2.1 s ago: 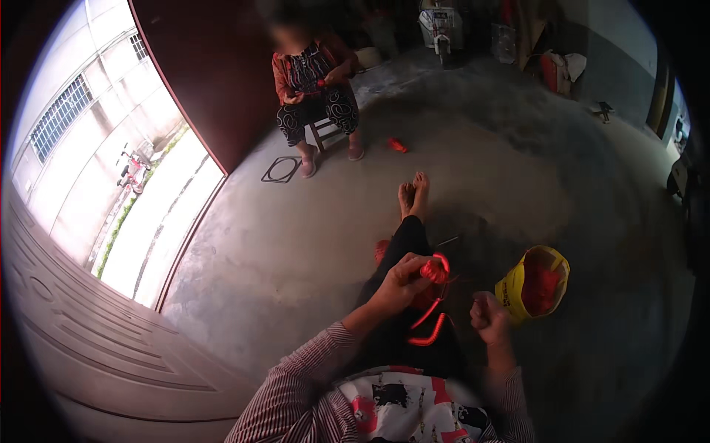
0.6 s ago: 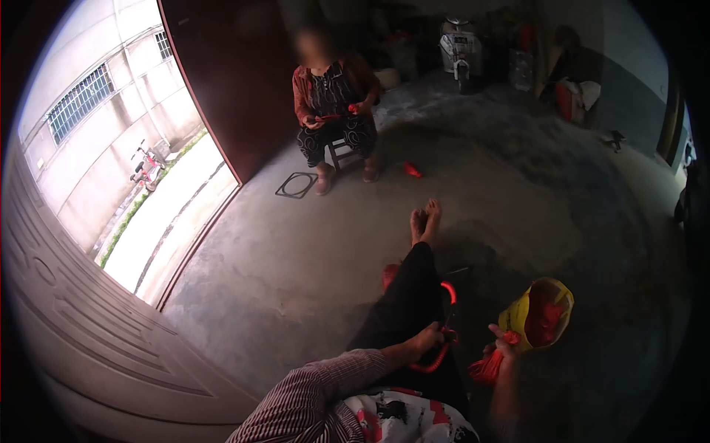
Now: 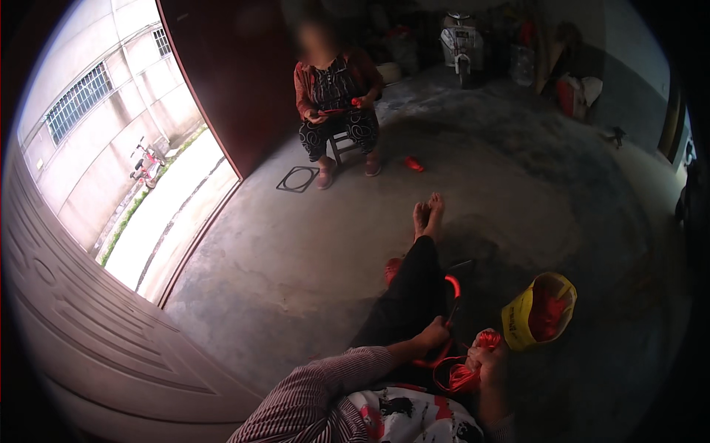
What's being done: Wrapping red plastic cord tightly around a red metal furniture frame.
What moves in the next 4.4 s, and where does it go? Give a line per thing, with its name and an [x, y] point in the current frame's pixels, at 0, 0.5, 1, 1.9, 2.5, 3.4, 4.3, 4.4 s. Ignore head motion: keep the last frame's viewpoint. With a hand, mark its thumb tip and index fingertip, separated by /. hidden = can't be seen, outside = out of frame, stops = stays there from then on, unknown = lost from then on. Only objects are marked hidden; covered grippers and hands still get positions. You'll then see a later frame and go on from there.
bundle of red plastic cord: [475, 361] [466, 349] [451, 338] [494, 334] [475, 345] [494, 372] [419, 281] [397, 270]
left hand: [445, 332]/[448, 324] [440, 322]/[432, 322] [442, 331]/[436, 328] [450, 318]/[448, 319] [450, 328]/[448, 328] [445, 331]/[448, 322] [420, 270]/[428, 267] [396, 260]/[405, 257]
right hand: [471, 353]/[475, 344] [461, 354]/[465, 343] [446, 344]/[452, 335] [509, 328]/[505, 321] [470, 335]/[470, 335] [494, 360]/[495, 362] [494, 348]/[478, 343] [503, 342]/[490, 346]

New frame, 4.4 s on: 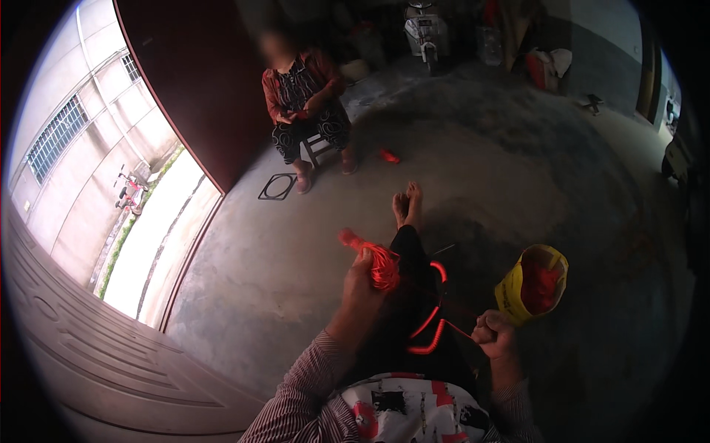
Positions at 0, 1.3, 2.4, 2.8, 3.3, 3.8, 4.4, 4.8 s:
bundle of red plastic cord: [375, 260] [585, 330] [494, 337] [459, 330] [452, 311] [551, 306] [513, 324] [481, 333]
left hand: [373, 251]/[382, 247] [435, 320]/[443, 311] [437, 321]/[441, 310] [425, 304]/[416, 308] [438, 291]/[441, 296] [440, 303]/[438, 300] [437, 312]/[441, 309] [453, 329]/[456, 318]
right hand: [494, 319]/[482, 325] [599, 313]/[595, 306] [503, 331]/[500, 328] [462, 333]/[458, 320] [456, 325]/[462, 302] [553, 305]/[545, 305] [506, 329]/[507, 328] [488, 336]/[474, 339]

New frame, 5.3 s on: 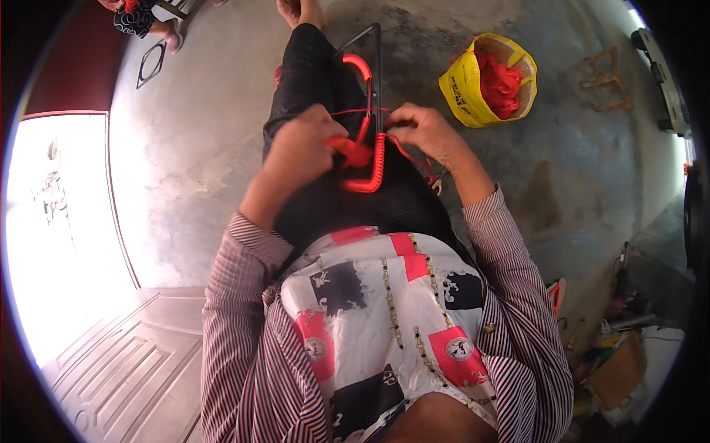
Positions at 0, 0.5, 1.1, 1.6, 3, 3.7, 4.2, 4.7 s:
bundle of red plastic cord: [347, 151] [478, 120] [408, 146] [480, 176] [481, 113] [468, 141] [385, 130] [383, 129]
metal frame partly wrapped in red cord: [367, 109] [367, 109] [372, 111] [372, 111] [371, 112] [362, 124] [368, 115] [368, 115]
left hand: [331, 137]/[343, 121] [356, 120]/[357, 104] [373, 137]/[378, 122] [370, 128]/[368, 110] [365, 115]/[365, 105] [351, 114]/[357, 116] [268, 105]/[258, 105] [312, 88]/[292, 81]
right hand: [397, 135]/[387, 126] [512, 132]/[501, 107] [401, 138]/[401, 132] [474, 180]/[464, 152] [494, 117]/[470, 110] [463, 138]/[460, 138] [384, 140]/[377, 138] [379, 145]/[376, 124]

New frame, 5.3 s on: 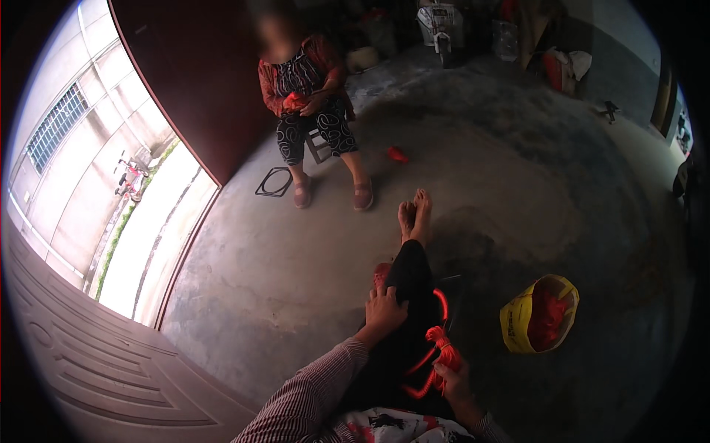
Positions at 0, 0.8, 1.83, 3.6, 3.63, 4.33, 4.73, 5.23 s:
bundle of red plastic cord: [446, 354] [446, 355] [448, 354] [467, 361] [472, 363] [448, 375] [424, 356] [418, 368]
left hand: [405, 303]/[392, 289] [406, 302]/[393, 288] [409, 203]/[420, 194] [407, 390]/[416, 375] [412, 388]/[420, 374] [448, 389]/[458, 382] [425, 358]/[438, 351] [412, 373]/[415, 365]
right hand: [438, 365]/[439, 355] [439, 363]/[439, 359] [440, 362]/[442, 355] [457, 369]/[456, 363] [465, 372]/[462, 366] [434, 395]/[439, 373] [444, 397]/[435, 377] [437, 370]/[436, 358]

